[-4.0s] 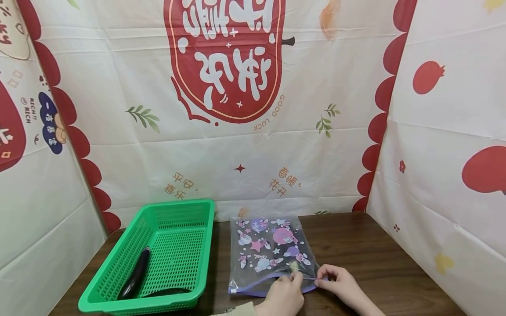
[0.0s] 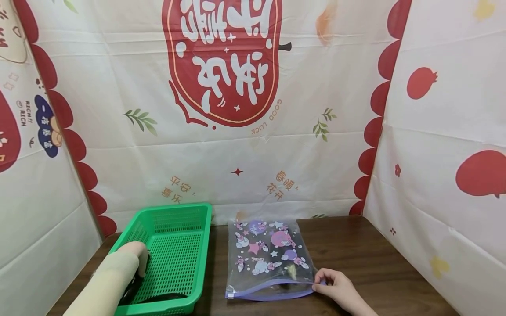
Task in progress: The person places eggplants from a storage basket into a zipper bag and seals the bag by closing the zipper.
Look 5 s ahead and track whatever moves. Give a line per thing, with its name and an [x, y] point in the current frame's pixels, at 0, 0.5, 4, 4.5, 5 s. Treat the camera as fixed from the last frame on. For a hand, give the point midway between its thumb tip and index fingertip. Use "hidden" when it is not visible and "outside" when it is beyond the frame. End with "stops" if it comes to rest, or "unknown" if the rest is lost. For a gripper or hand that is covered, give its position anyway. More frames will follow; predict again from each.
dark purple eggplant: [136, 279] [150, 272] [157, 256] [156, 252] [152, 249]
left hand: [151, 269] [168, 259] [168, 254] [164, 251] [161, 246]

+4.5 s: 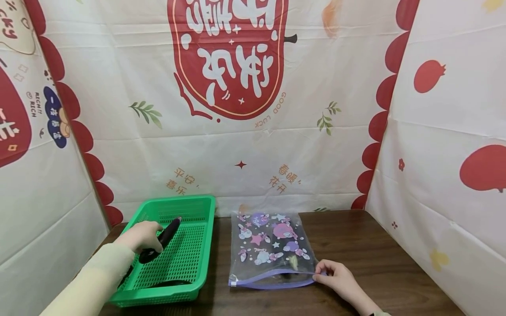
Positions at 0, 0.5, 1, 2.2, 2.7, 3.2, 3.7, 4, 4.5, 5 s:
dark purple eggplant: [162, 241] [159, 237] [162, 236] [186, 233] [200, 236] [214, 240] [227, 248] [233, 256] [245, 274] [252, 286]
left hand: [170, 240] [166, 235] [169, 240] [192, 239] [206, 244] [220, 245] [231, 257] [235, 266] [245, 284] [252, 298]

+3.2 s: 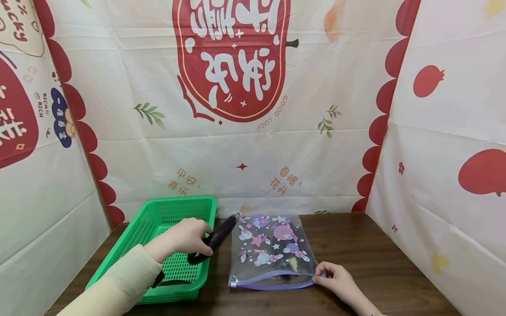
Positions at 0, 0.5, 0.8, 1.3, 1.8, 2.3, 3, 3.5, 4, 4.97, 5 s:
dark purple eggplant: [214, 241] [227, 249] [233, 256] [245, 274] [252, 287] [256, 298] [254, 296] [251, 293] [254, 290] [259, 282] [259, 282]
left hand: [220, 246] [231, 258] [235, 267] [245, 284] [251, 298] [255, 311] [253, 306] [250, 305] [251, 301] [262, 296] [262, 296]

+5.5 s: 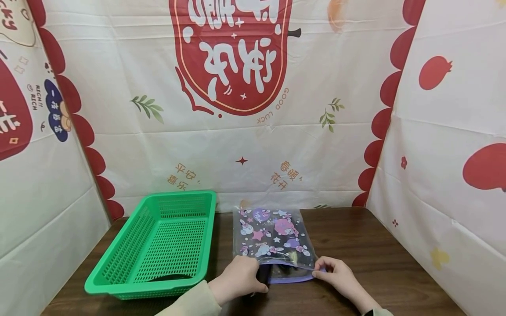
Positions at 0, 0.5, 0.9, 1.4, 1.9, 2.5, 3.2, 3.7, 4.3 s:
dark purple eggplant: [263, 270] [266, 268] [266, 268] [265, 269] [266, 267] [267, 254] [269, 246] stops
left hand: [268, 288] [271, 286] [272, 290] [266, 299] [266, 293] [269, 278] [267, 273] [271, 273] [253, 293]

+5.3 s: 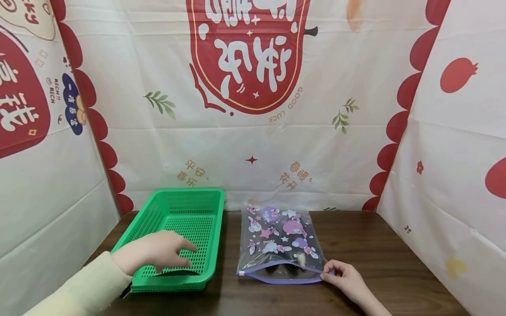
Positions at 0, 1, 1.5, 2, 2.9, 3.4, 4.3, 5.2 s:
dark eggplant with purple stem: [177, 274] [177, 274] [177, 271] [176, 269] [184, 252] [188, 241] [190, 238] [188, 242]

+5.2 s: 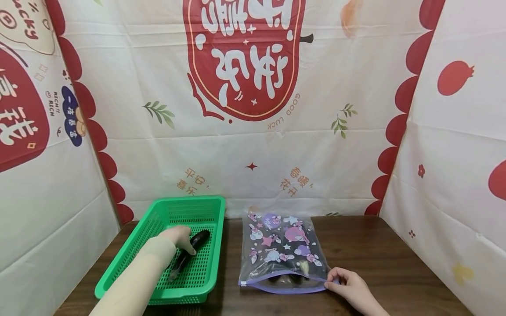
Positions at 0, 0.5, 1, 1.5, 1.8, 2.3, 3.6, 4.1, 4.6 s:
dark eggplant with purple stem: [188, 252] [190, 251] [189, 250] [193, 247] [193, 244] [193, 237] [199, 230] [210, 235] [222, 239]
left hand: [202, 244] [209, 242] [208, 242] [211, 239] [211, 237] [210, 229] [219, 223] [233, 226] [247, 232]

